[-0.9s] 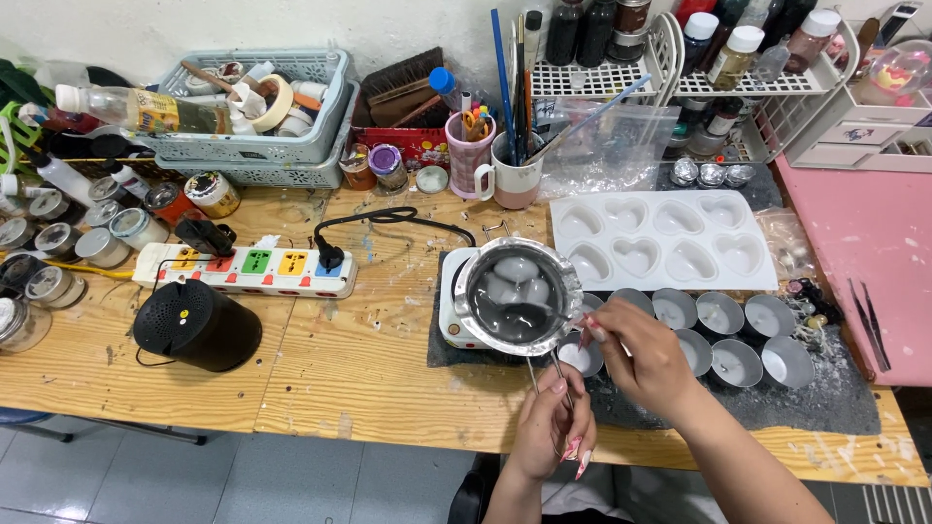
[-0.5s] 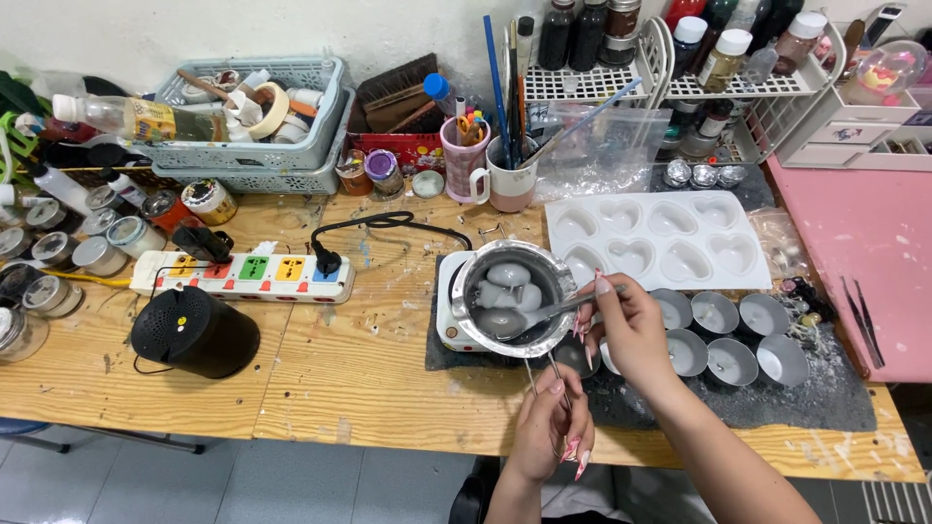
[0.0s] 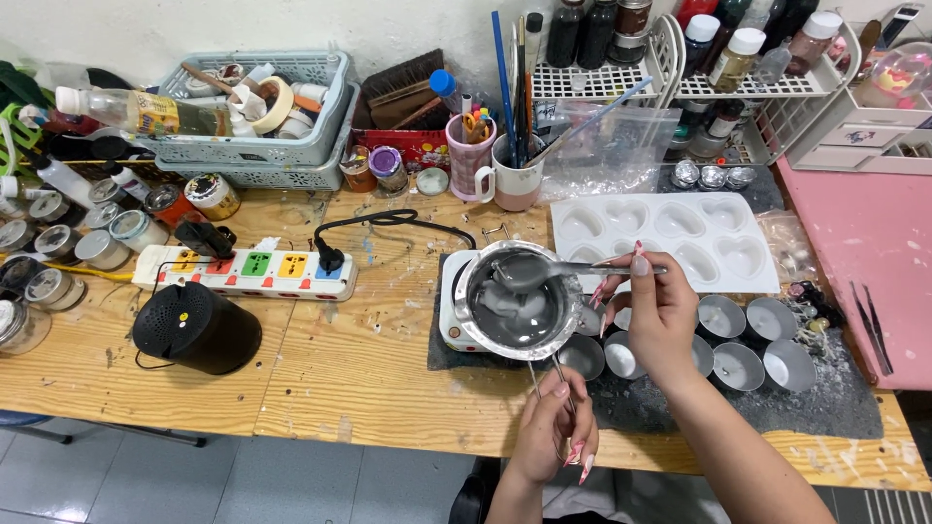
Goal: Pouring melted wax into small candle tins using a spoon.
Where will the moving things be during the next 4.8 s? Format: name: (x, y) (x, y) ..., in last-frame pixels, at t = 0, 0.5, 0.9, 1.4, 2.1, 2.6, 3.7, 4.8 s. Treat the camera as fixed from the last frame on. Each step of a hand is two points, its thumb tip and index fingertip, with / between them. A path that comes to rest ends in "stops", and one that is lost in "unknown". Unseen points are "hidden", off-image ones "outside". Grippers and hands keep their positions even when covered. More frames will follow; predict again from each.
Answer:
metal spoon: (565, 269) (566, 265) (569, 308) (570, 324) stops
metal tweezers: (871, 327) (871, 327) (871, 327) (871, 327) (874, 321) (753, 297) (525, 275) (576, 276)
right hand: (639, 263)/(618, 264) (645, 295)/(637, 282) (585, 332)/(580, 315) (615, 353)/(613, 300) (884, 344)/(899, 363) (764, 315)/(764, 295) (529, 275)/(529, 241) (576, 275)/(581, 249)

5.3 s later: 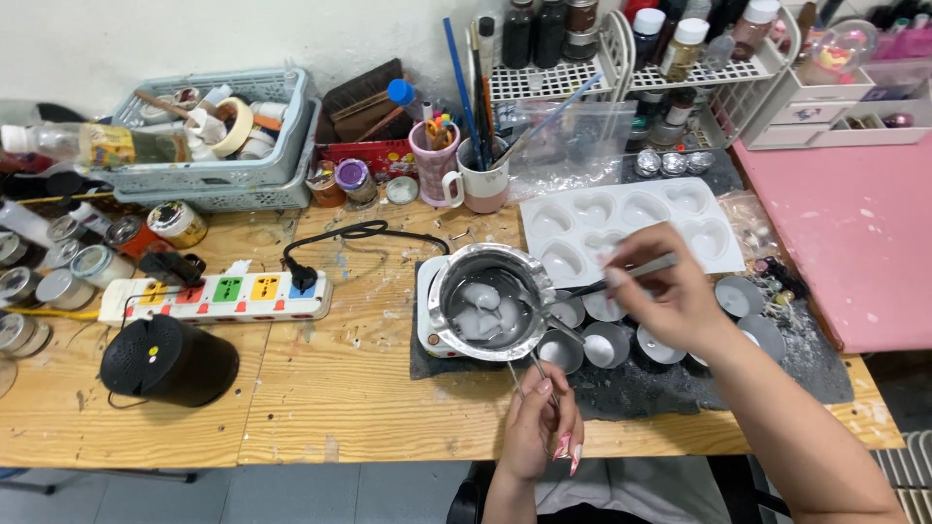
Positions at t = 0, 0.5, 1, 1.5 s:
metal tweezers: (619, 278) (909, 311) (863, 324) (868, 325)
right hand: (613, 278)/(626, 256) (919, 310)/outside (848, 317)/(877, 313) (865, 324)/(875, 328)

